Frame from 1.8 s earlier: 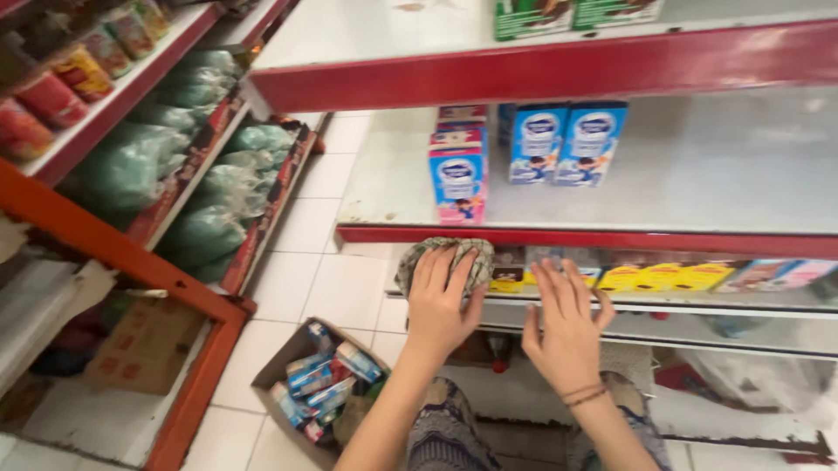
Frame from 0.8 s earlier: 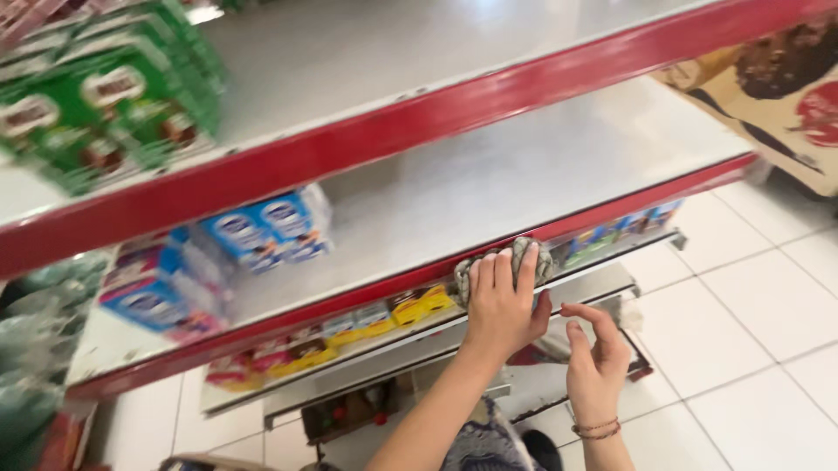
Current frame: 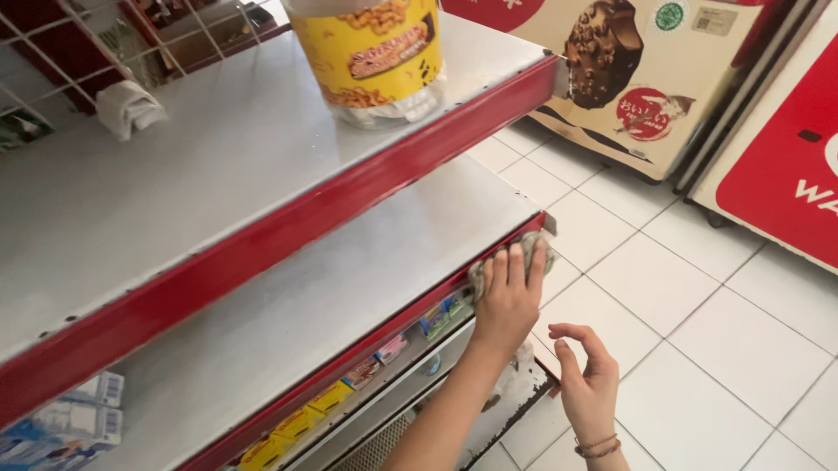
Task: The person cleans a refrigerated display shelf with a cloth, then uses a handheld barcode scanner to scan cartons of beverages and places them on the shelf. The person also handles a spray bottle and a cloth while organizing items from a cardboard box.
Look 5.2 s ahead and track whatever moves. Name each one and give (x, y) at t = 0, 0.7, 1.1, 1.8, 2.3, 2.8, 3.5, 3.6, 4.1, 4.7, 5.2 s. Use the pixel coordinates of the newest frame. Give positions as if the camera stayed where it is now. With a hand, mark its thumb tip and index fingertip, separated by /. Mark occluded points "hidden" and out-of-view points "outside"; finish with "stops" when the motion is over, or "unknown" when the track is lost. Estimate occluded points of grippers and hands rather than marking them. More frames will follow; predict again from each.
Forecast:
grey-green patterned cloth: (512, 264) (429, 300) (489, 251) (332, 353) outside outside outside outside hidden hidden outside
left hand: (529, 275)/(537, 240) (459, 320)/(475, 286) (512, 278)/(524, 246) (359, 388)/(373, 361) outside outside outside outside outside outside outside
right hand: (561, 342)/(552, 331) (576, 352)/(568, 339) (574, 351)/(567, 338) (421, 412)/(414, 394) outside outside outside outside outside outside outside

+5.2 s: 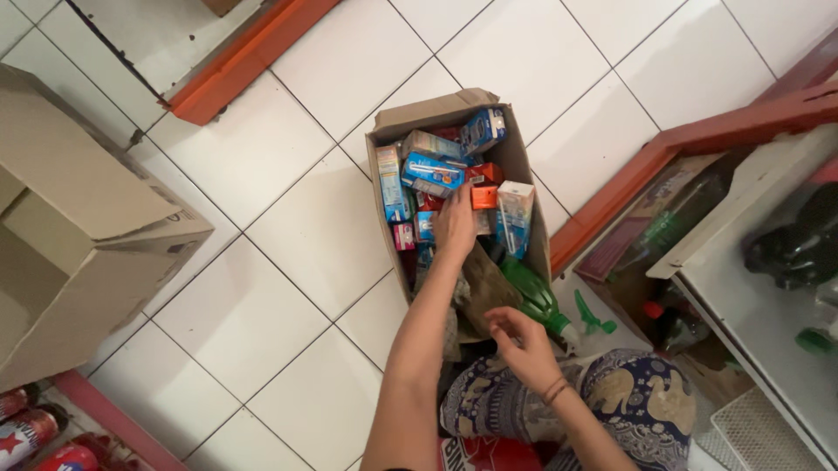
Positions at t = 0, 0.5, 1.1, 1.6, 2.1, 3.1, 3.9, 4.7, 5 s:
black barcode scanner: (488, 249) (488, 249) (493, 240) (468, 254) (456, 356) outside hidden hidden hidden
red Tehbotol carton: (483, 195) (532, 283) (595, 322) (616, 355) outside hidden hidden hidden hidden
left hand: (477, 211)/(467, 186) (542, 301)/(508, 281) (510, 249)/(477, 226) (487, 266)/(450, 256) (457, 380)/(407, 324) outside unknown
right hand: (496, 327)/(489, 317) (521, 332)/(576, 278) (571, 314)/(569, 306) (584, 349)/(586, 335) outside/(677, 436) unknown

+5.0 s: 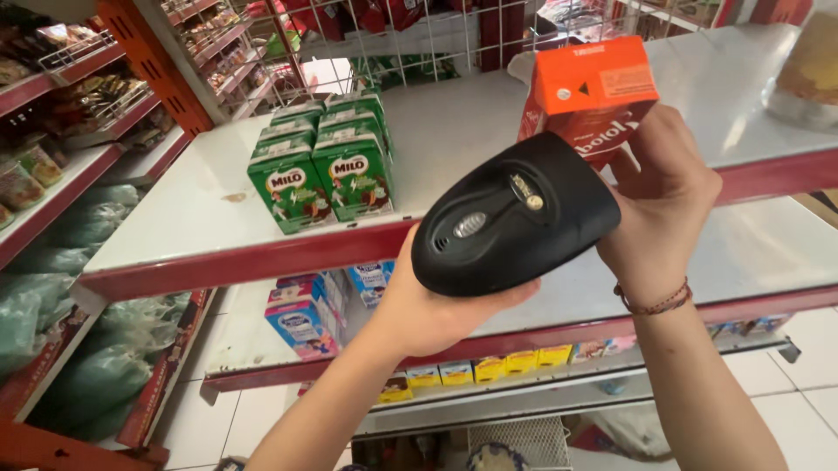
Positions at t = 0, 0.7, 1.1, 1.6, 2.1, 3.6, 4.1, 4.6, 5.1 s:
black barcode scanner: (515, 217) (523, 231) (523, 234) (505, 218) (496, 211) outside outside outside outside
red Tehbotol carton: (589, 105) (546, 100) (541, 101) (545, 98) (544, 96) hidden hidden hidden hidden
left hand: (530, 292)/(517, 226) (529, 293)/(518, 189) (531, 297)/(524, 198) (522, 274)/(508, 183) (512, 267)/(507, 226) outside outside outside outside
right hand: (572, 162)/(604, 109) (562, 173)/(578, 128) (556, 175)/(570, 136) (564, 172)/(574, 133) (564, 173)/(576, 132) (204, 439)/(196, 430) outside outside outside

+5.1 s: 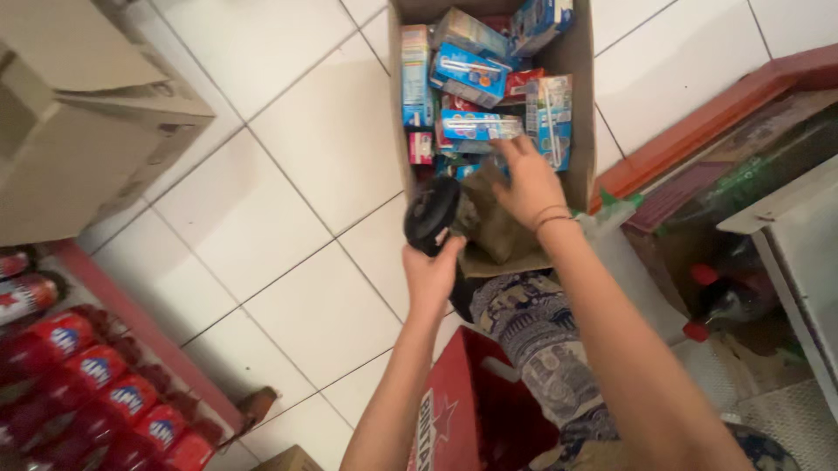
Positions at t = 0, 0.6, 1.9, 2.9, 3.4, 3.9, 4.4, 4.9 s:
black barcode scanner: (433, 222) (442, 219) (437, 204) outside outside outside outside outside
red Tehbotol carton: (522, 85) hidden (512, 142) hidden hidden hidden hidden hidden
left hand: (461, 239)/(456, 234) (458, 229)/(455, 217) (456, 213)/(454, 205) outside unknown
right hand: (496, 183)/(491, 141) (511, 105)/(511, 93) (552, 141)/(563, 101) unknown

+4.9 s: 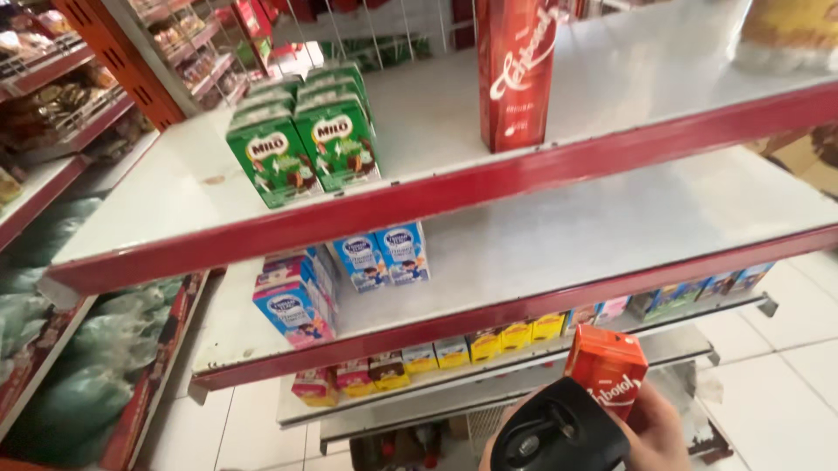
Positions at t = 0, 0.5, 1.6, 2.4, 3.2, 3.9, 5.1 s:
black barcode scanner: (560, 432) (607, 396) (521, 251) (500, 210) (501, 208) (504, 194) outside
red Tehbotol carton: (605, 373) (625, 299) (644, 77) (597, 55) (593, 65) (580, 52) hidden
left hand: (551, 418)/(551, 376) (590, 380)/(568, 328) (519, 295)/(472, 181) (520, 242)/(500, 166) (509, 239)/(501, 171) (512, 229)/(500, 168) outside
right hand: (600, 411)/(601, 371) (612, 349)/(626, 313) (624, 133)/(647, 101) (557, 147)/(612, 46) (585, 135)/(609, 51) (591, 116)/(601, 73) outside/(188, 457)

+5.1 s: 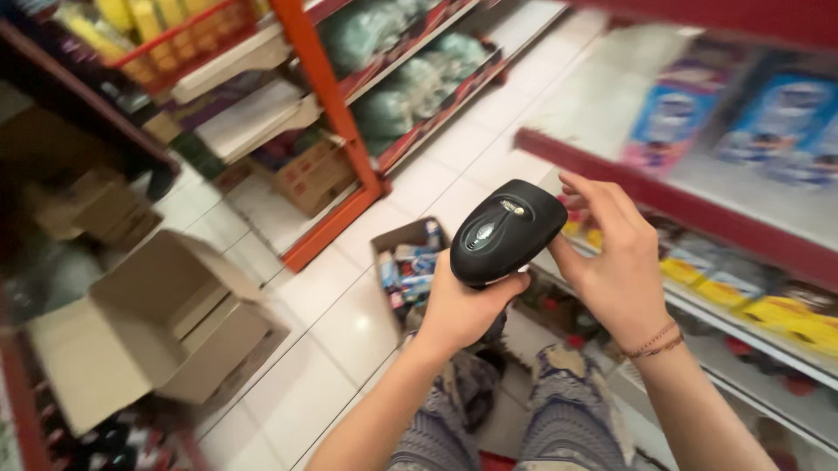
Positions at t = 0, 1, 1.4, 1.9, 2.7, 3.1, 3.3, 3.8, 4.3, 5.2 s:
black barcode scanner: (507, 234) (417, 301) (420, 285) (430, 297) (416, 311) (414, 314) (415, 314) (409, 316) (384, 313) (554, 433)
red Tehbotol carton: hidden (412, 264) (412, 264) (412, 264) (409, 272) (411, 272) (411, 270) (424, 256) (487, 282) (634, 441)
blue and pink milk carton: hidden (431, 271) (436, 278) (415, 288) stops
left hand: (524, 283)/(521, 260) (427, 304)/(428, 309) (430, 288)/(424, 281) (440, 308)/(428, 297) (429, 317)/(403, 313) (428, 319)/(404, 315) (427, 319)/(404, 314) (426, 320)/(422, 320) (410, 315)/(393, 306) outside/(567, 430)
right hand: (551, 231)/(562, 173) (474, 281)/(472, 268) (463, 279)/(459, 269) (427, 268)/(424, 261) (417, 293)/(414, 294) (421, 291)/(419, 291) (418, 286)/(416, 285) (437, 248)/(438, 244) (499, 252)/(471, 261) (665, 434)/(618, 419)

